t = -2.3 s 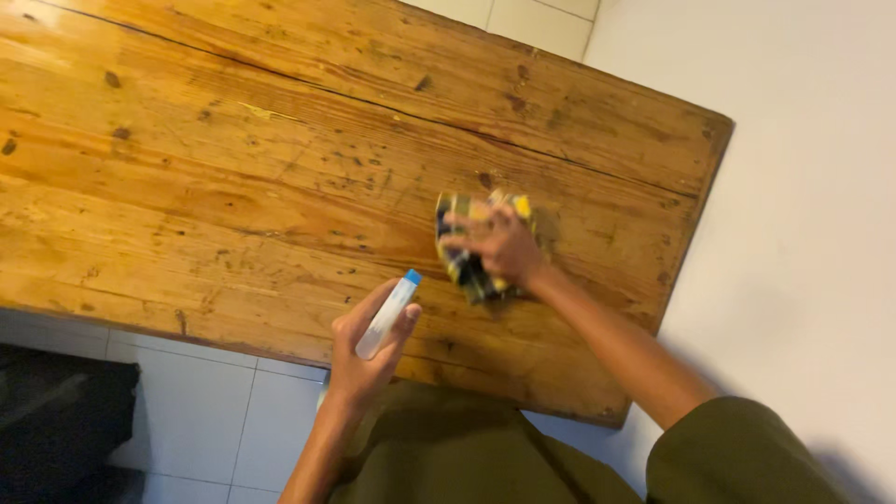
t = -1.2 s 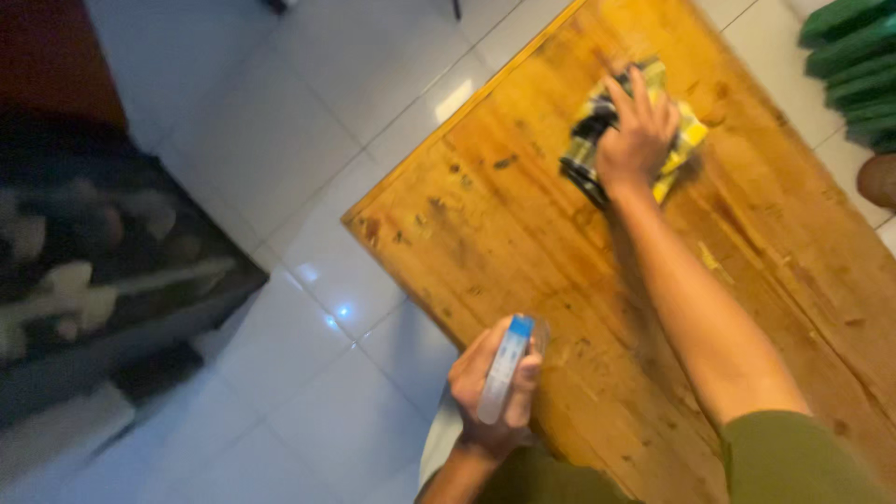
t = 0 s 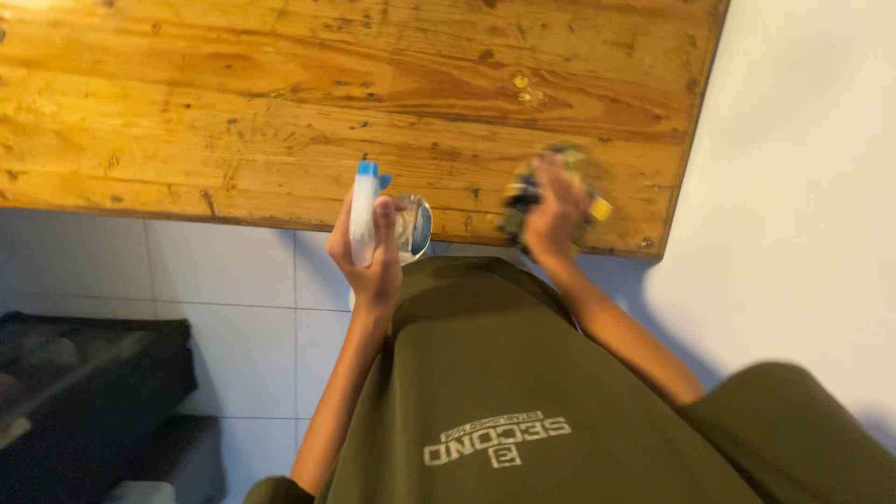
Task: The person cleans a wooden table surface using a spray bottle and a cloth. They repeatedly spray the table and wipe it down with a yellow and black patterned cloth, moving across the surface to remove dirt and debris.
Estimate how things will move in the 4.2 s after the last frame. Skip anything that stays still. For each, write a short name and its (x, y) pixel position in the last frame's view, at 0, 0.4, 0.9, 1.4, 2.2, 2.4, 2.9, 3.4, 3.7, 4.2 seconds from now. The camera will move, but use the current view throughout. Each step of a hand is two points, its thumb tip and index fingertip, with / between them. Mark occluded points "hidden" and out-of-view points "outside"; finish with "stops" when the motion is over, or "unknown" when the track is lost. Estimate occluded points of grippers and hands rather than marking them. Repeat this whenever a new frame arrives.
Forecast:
clear spray bottle with blue nozzle: (384, 221) (409, 233) (341, 218) (50, 241) (70, 167) (142, 158) (297, 101) (442, 88) (377, 82) (88, 142)
yellow and black plaid cloth: (554, 200) (481, 182) (614, 164) (214, 147) (435, 94) (484, 124) (471, 99) (637, 0) outside outside
left hand: (380, 199)/(381, 191) (427, 215)/(410, 196) (356, 202)/(341, 185) (50, 219)/(55, 207) (58, 143)/(73, 138) (138, 130)/(150, 128) (309, 74)/(305, 74) (460, 63)/(441, 57) (400, 58)/(381, 49) (106, 117)/(73, 96)
right hand: (542, 195)/(537, 161) (477, 177)/(446, 155) (578, 149)/(626, 121) (218, 185)/(165, 151) (412, 89)/(419, 54) (458, 116)/(472, 85) (451, 130)/(439, 88) outside outside outside

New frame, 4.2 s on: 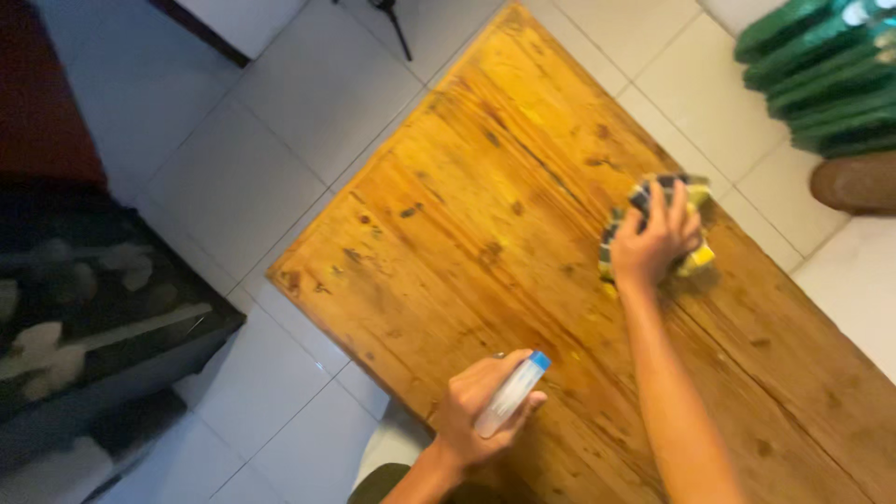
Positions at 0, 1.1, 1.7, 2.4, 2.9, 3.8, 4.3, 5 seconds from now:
clear spray bottle with blue nozzle: (511, 395) (283, 336) (334, 425) outside outside outside outside outside
yellow and black plaid cloth: (657, 231) (550, 120) (426, 320) outside (466, 349) (603, 491) outside outside
left hand: (542, 397)/(527, 355) (310, 324)/(312, 294) (359, 415)/(353, 375) outside outside/(451, 488) outside outside outside
right hand: (632, 210)/(647, 187) (524, 110)/(535, 84) (405, 345)/(386, 314) outside (435, 363)/(435, 337) (574, 478)/(608, 473) outside outside

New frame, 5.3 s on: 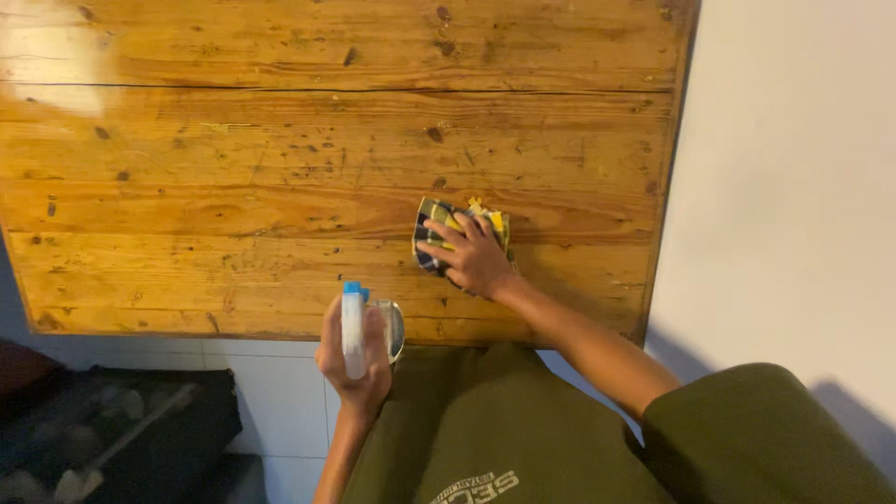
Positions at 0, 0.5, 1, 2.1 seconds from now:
clear spray bottle with blue nozzle: (364, 330) (317, 328) (116, 326) (25, 273)
yellow and black plaid cloth: (462, 239) (520, 81) (314, 187) (248, 40)
left hand: (370, 311)/(350, 292) (325, 306)/(306, 292) (127, 304)/(103, 290) (37, 251)/(3, 230)
right hand: (451, 259)/(424, 236) (483, 92)/(482, 58) (317, 210)/(275, 191) (232, 60)/(199, 20)

